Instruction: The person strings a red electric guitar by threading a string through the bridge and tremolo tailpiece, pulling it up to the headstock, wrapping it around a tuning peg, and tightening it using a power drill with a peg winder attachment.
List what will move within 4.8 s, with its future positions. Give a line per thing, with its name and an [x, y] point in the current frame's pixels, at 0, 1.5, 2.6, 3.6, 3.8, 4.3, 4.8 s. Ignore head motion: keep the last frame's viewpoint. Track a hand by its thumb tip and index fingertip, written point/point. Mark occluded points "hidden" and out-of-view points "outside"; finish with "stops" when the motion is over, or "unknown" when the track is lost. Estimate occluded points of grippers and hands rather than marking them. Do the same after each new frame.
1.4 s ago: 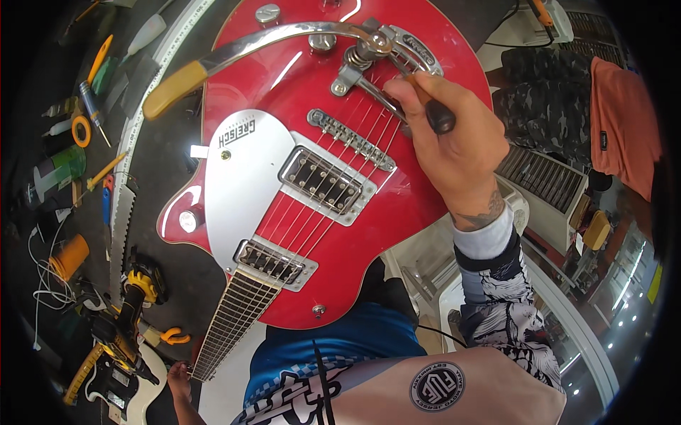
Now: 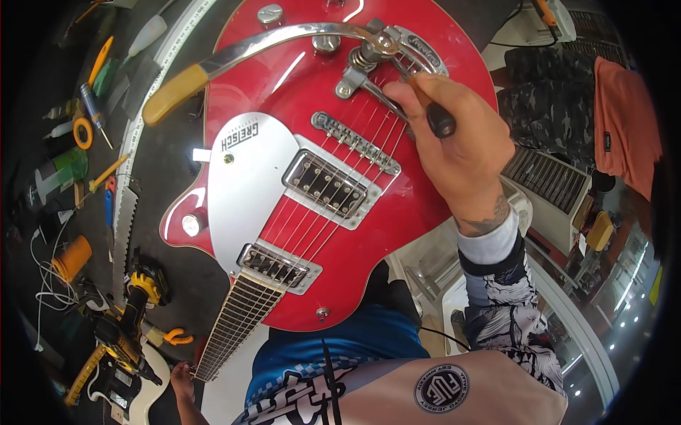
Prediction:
black-handled screwdriver: [433, 110] [431, 110] [428, 107] [433, 106] [430, 109] [420, 114] [513, 52]
red electric guitar: [323, 189] [326, 188] [326, 184] [336, 183] [332, 182] [325, 192] [324, 200]
right hand: [402, 98]/[418, 77] [396, 97]/[418, 77] [393, 91]/[414, 74] [390, 92]/[418, 78] [393, 93]/[419, 78] [392, 99]/[414, 82] [496, 37]/[495, 33]

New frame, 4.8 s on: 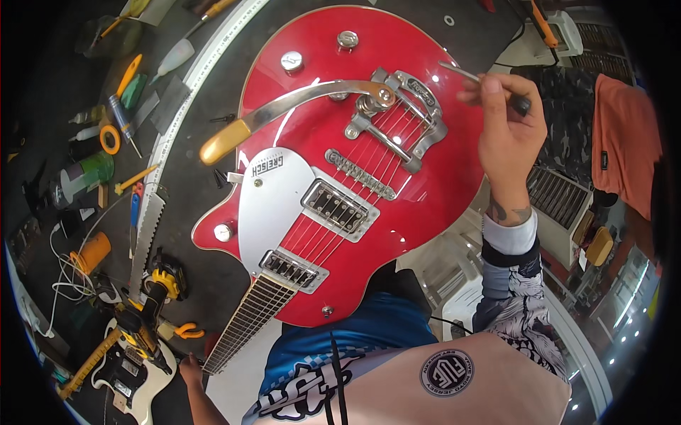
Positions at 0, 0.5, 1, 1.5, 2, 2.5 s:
black-handled screwdriver: [498, 91] [489, 79] [465, 93] [433, 70] hidden hidden
red electric guitar: [332, 210] [337, 190] [341, 182] [331, 191] [334, 217] [335, 212]
right hand: [483, 79]/[484, 73] [467, 75]/[464, 71] [445, 92]/[444, 78] [432, 72]/[416, 57] [462, 36]/[434, 29] [457, 40]/[439, 32]

